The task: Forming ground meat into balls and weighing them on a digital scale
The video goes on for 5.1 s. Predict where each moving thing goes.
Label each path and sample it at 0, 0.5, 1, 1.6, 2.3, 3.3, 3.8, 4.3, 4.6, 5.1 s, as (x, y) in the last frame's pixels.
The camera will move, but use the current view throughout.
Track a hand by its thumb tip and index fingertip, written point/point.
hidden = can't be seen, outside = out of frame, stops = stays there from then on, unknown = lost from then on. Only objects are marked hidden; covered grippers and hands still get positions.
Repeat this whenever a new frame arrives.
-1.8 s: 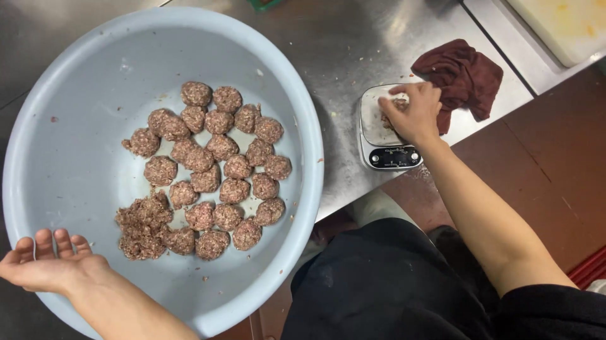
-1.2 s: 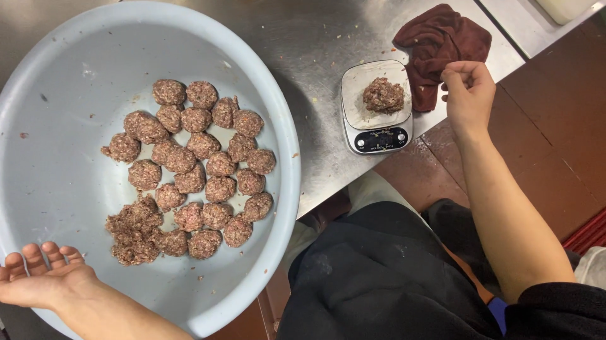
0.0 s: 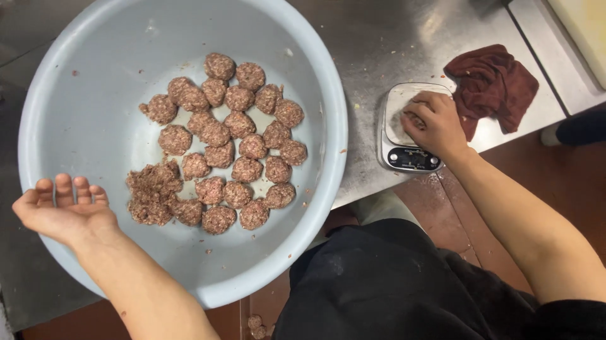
ground meat ball: (417, 118) hidden hidden (457, 108) (457, 108) (415, 119) (275, 160) (271, 153) (269, 149) hidden
left hand: (35, 193)/(48, 188) (116, 171)/(113, 162) (134, 190)/(119, 181) (394, 82)/(398, 71) (349, 63)/(345, 39) (199, 130)/(211, 119) (233, 142)/(256, 149) (278, 160)/(254, 122) (239, 139)/(270, 145) (274, 147)/(261, 113)

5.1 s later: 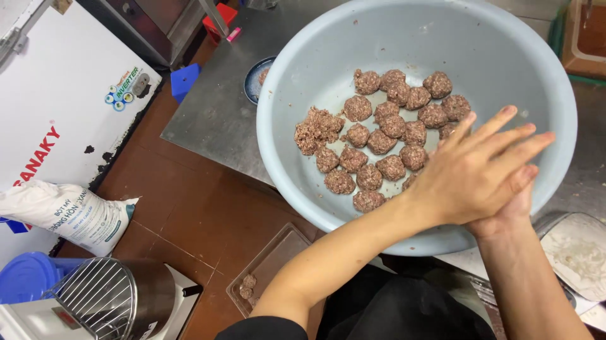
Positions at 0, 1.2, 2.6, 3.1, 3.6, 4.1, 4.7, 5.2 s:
ground meat ball: hidden (321, 128) outside outside outside outside (597, 264) outside
left hand: (526, 169)/(543, 140) (261, 115)/(270, 110) (298, 110)/(306, 109) (307, 119)/(315, 120) (329, 116)/(332, 117) outside (586, 249)/(600, 250) outside
right hand: (507, 131)/(460, 131) (326, 146)/(328, 131) (598, 261)/outside outside outside (600, 273)/outside (589, 277)/outside outside

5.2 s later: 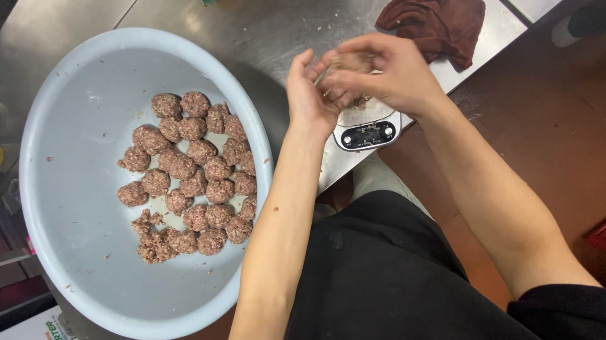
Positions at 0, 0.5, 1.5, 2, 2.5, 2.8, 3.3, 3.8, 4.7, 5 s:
ground meat ball: (348, 77) (347, 93) hidden hidden (307, 109) (226, 209) hidden hidden hidden (201, 217)
small lump of ground meat: hidden (253, 141) (124, 280) (169, 248) (160, 258) stops
left hand: (311, 53)/(333, 55) (259, 120)/(248, 97) (114, 280)/(107, 279) (165, 241)/(161, 233) (183, 177)/(216, 150) (193, 159)/(208, 170) (276, 148)/(258, 114) (239, 136)/(243, 146) (197, 181)/(217, 170) (153, 214)/(175, 207)
right hand: (335, 80)/(338, 52) (394, 44)/(390, 38) unknown

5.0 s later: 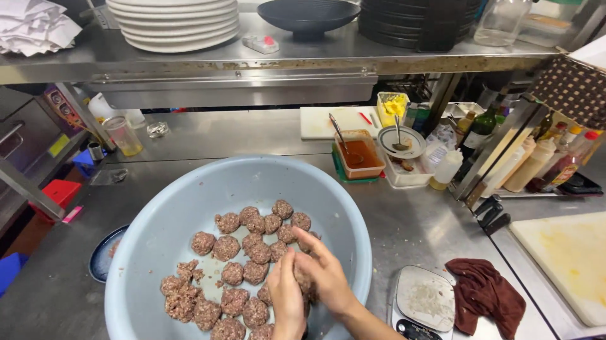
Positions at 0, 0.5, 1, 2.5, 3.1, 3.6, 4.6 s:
ground meat ball: (305, 278) (257, 264) (217, 220) stops
ground meat ball: hidden hidden hidden (183, 272) (182, 226) (412, 247) (438, 284)
left hand: (290, 251)/(304, 258) (187, 281)/(193, 260) (161, 298)/(167, 290) (181, 293)/(184, 303) (149, 306)/(165, 300) (158, 301)/(171, 296) (176, 305)/(189, 305)
right hand: (297, 256)/(294, 231) (223, 243)/(227, 258) (205, 224)/(205, 211) (195, 284)/(177, 274) (175, 235)/(185, 217) (402, 257)/(409, 243) (465, 274)/(465, 273)

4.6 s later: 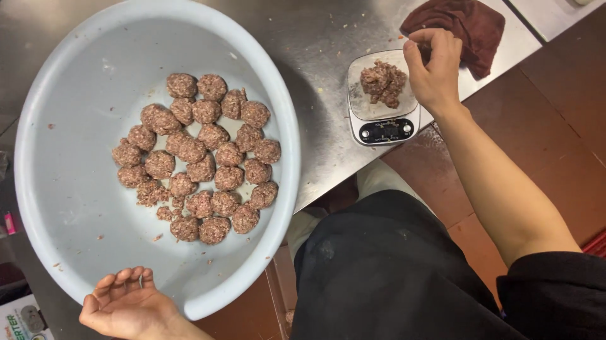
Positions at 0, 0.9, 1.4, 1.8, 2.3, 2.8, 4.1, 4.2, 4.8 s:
ground meat ball: (383, 83) (383, 83) (371, 77) stops
left hand: (91, 298)/(112, 282) (88, 292)/(107, 277) (86, 293)/(104, 278) (88, 285)/(100, 275) (83, 297)/(102, 280) (78, 306)/(95, 292) (73, 327)/(93, 308) (78, 323)/(98, 303) (65, 318)/(81, 309)
right hand: (411, 45)/(411, 42) (389, 45)/(386, 35) (382, 90)/(392, 81) (384, 101)/(377, 95) (195, 134)/(207, 129) (315, 12)/(328, 31) (158, 203)/(155, 203) (168, 200)/(167, 205) (134, 217)/(137, 220)

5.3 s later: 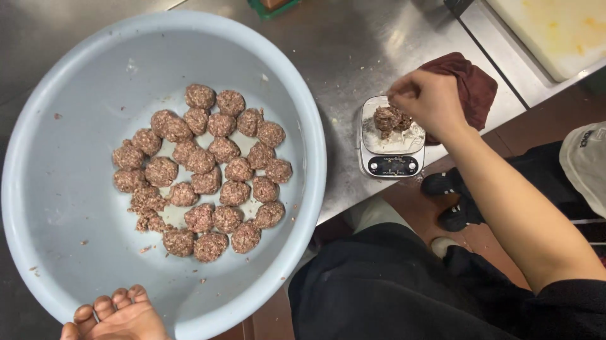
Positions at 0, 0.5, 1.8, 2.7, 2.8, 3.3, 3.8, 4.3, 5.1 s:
ground meat ball: (391, 119) (391, 119) (392, 114) (220, 219) (191, 237) (226, 207) (195, 169) (188, 164) (139, 201)
loose ground meat scraps: (147, 201) (147, 201) (147, 201) (147, 201) (147, 201) (147, 201) (150, 217) (153, 233) (139, 246)
left hand: (69, 321)/(91, 317) (84, 311)/(79, 307) (88, 300)/(104, 283) (168, 236)/(180, 232) (150, 246)/(161, 245) (167, 267)/(127, 227) (158, 211)/(156, 189) (155, 225)/(149, 220) outside
right hand: (391, 99)/(392, 95) (444, 95)/(440, 87) (395, 106)/(397, 110) (176, 302)/(149, 291) (184, 257)/(161, 239) (153, 201)/(161, 217) (142, 168)/(153, 174) (146, 144)/(151, 151) (114, 231)/(106, 215)

